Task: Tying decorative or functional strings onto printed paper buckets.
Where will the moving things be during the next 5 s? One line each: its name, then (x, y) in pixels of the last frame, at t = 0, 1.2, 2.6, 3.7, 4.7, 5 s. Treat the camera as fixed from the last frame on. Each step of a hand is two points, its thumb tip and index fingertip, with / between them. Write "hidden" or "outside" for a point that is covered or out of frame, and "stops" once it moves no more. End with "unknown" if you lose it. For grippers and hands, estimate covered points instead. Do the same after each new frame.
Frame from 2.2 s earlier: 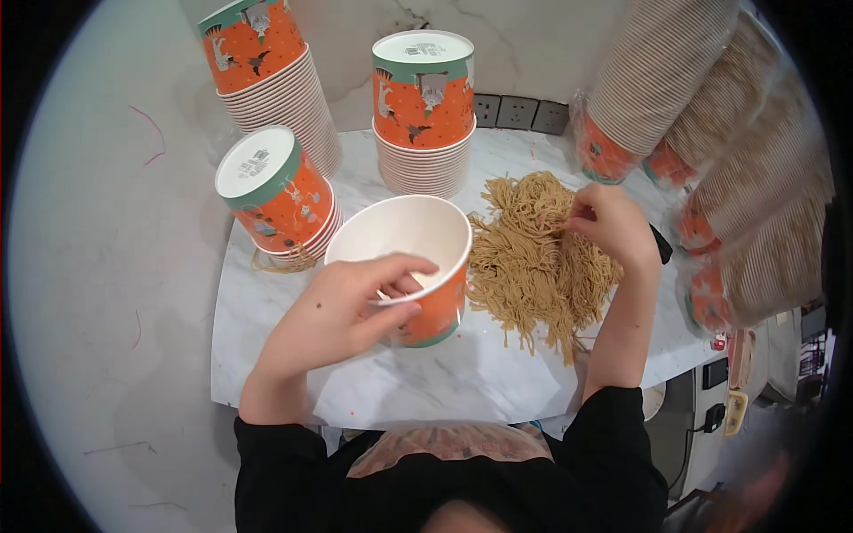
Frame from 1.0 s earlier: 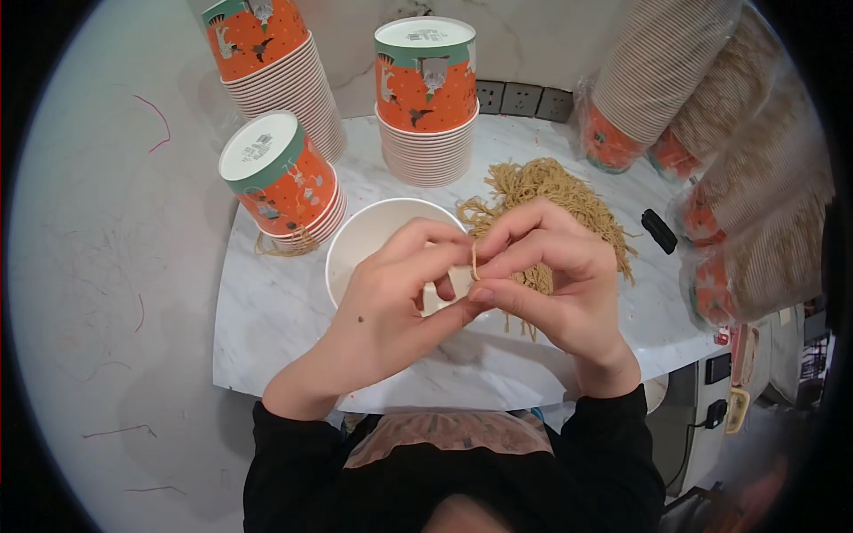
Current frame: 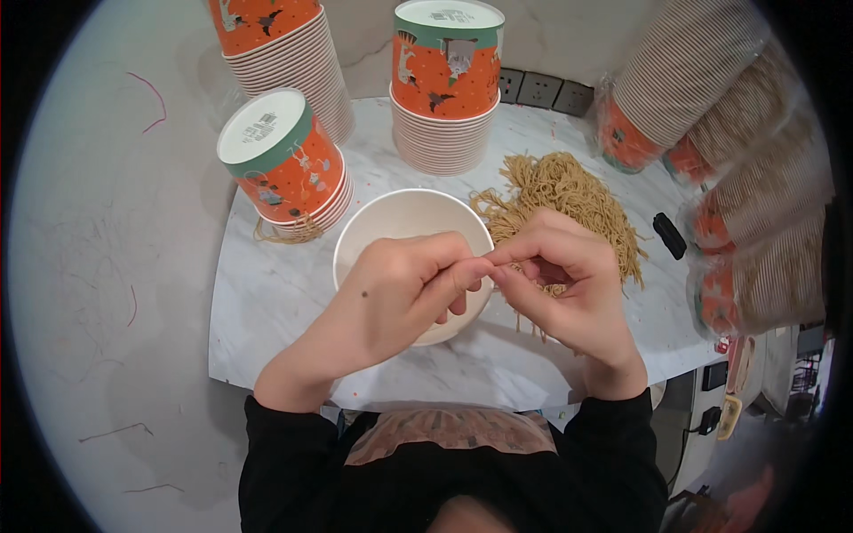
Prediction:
orange printed paper bucket: (413, 265) (486, 256) (478, 272) (489, 379) (481, 348) (479, 351)
tan twine string: (488, 264) (513, 225) (527, 254) (448, 300) (447, 239) (451, 244)
left hand: (478, 271)/(467, 290) (467, 294)/(489, 212) (478, 267)/(481, 262) (486, 233)/(504, 228) (432, 233)/(450, 174) (441, 213)/(451, 170)
right hand: (503, 276)/(496, 268) (526, 234)/(531, 224) (551, 252)/(551, 240) (474, 314)/(468, 303) (483, 235)/(486, 233) (468, 246)/(465, 234)

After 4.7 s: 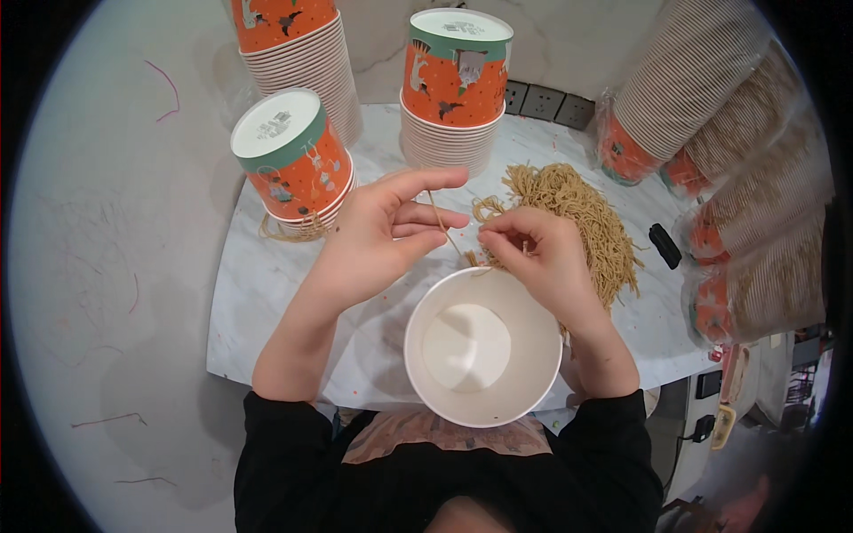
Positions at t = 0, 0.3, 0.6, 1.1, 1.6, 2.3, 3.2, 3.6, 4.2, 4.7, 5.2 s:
orange printed paper bucket: (482, 346) (480, 350) (478, 350) (478, 350) (475, 352) (476, 352) (476, 350) (480, 319) (476, 323) (477, 323) (475, 334)
tan twine string: (453, 240) (456, 245) (461, 246) (452, 252) (460, 253) (476, 257) (471, 255) (493, 229) (488, 228) (483, 230) (480, 241)
left hand: (440, 233)/(459, 178) (449, 214)/(459, 174) (457, 213)/(468, 181) (421, 225)/(446, 176) (449, 245)/(466, 211) (473, 251)/(478, 233) (460, 254)/(469, 244) (478, 228)/(485, 220) (482, 227)/(480, 214) (471, 228)/(468, 216) (473, 236)/(470, 237)
right hand: (487, 238)/(490, 236) (473, 248)/(470, 236) (469, 253)/(465, 246) (476, 237)/(468, 224) (469, 253)/(466, 243) (476, 277)/(488, 258) (479, 268)/(484, 258) (499, 228)/(502, 224) (491, 228)/(492, 225) (494, 230)/(493, 225) (484, 237)/(484, 233)

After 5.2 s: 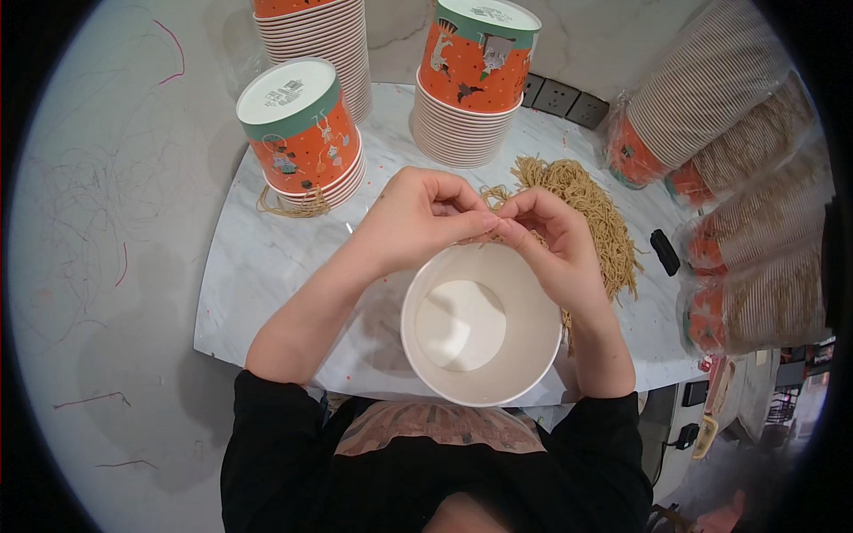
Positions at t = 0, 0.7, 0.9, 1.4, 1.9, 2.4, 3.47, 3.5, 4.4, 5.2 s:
orange printed paper bucket: (481, 324) (477, 322) (477, 323) (476, 325) (477, 328) (481, 330) (478, 328) (479, 330) (489, 356) (494, 356)
tan twine string: (493, 229) (482, 234) (481, 235) (483, 236) (478, 236) (481, 237) (474, 241) (476, 241) (487, 272) (489, 236)
left hand: (486, 223)/(482, 224) (478, 219)/(469, 223) (474, 219)/(465, 220) (469, 220)/(464, 217) (477, 210)/(467, 208) (485, 199)/(477, 194) (443, 259)/(467, 239) (445, 266)/(466, 250) (458, 290)/(481, 275) (475, 210)/(478, 196)
right hand: (498, 225)/(498, 221) (490, 240)/(498, 228) (492, 244)/(503, 236) (502, 250)/(509, 243) (495, 264)/(499, 253) (495, 263)/(498, 254) (506, 208)/(499, 207) (508, 207)/(501, 206) (501, 283)/(501, 273) (497, 212)/(490, 218)

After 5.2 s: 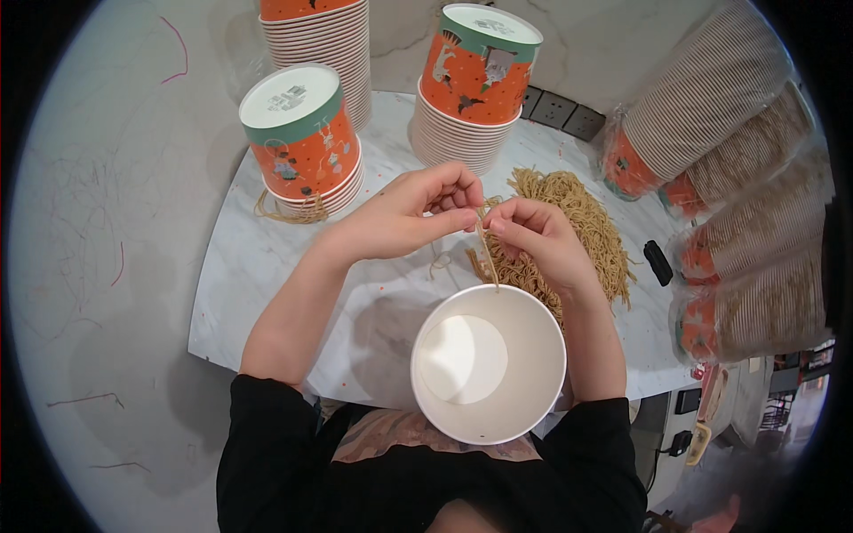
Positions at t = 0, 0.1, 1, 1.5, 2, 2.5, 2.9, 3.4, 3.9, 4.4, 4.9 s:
orange printed paper bucket: (489, 364) (488, 363) (485, 359) (486, 360) (487, 359) (488, 355) (487, 353) (486, 353) (460, 367) stops
tan twine string: (485, 247) (484, 246) (487, 248) (487, 252) (490, 246) (488, 249) (487, 252) (483, 261) (471, 267) stops
left hand: (473, 221)/(476, 207) (474, 219)/(474, 203) (484, 218)/(477, 207) (488, 226)/(479, 214) (485, 214)/(470, 203) (483, 223)/(473, 210) (479, 231)/(473, 218) (477, 241)/(472, 229) (455, 233)/(452, 227) (456, 249)/(462, 241) (458, 254)/(462, 248)
right hand: (493, 223)/(486, 229) (493, 226)/(486, 232) (492, 222)/(489, 229) (496, 237)/(496, 242) (506, 233)/(506, 217) (493, 236)/(484, 227) (488, 240)/(483, 230) (490, 273)/(488, 261) (487, 297)/(484, 285) (475, 295)/(475, 282) (480, 290)/(484, 286)

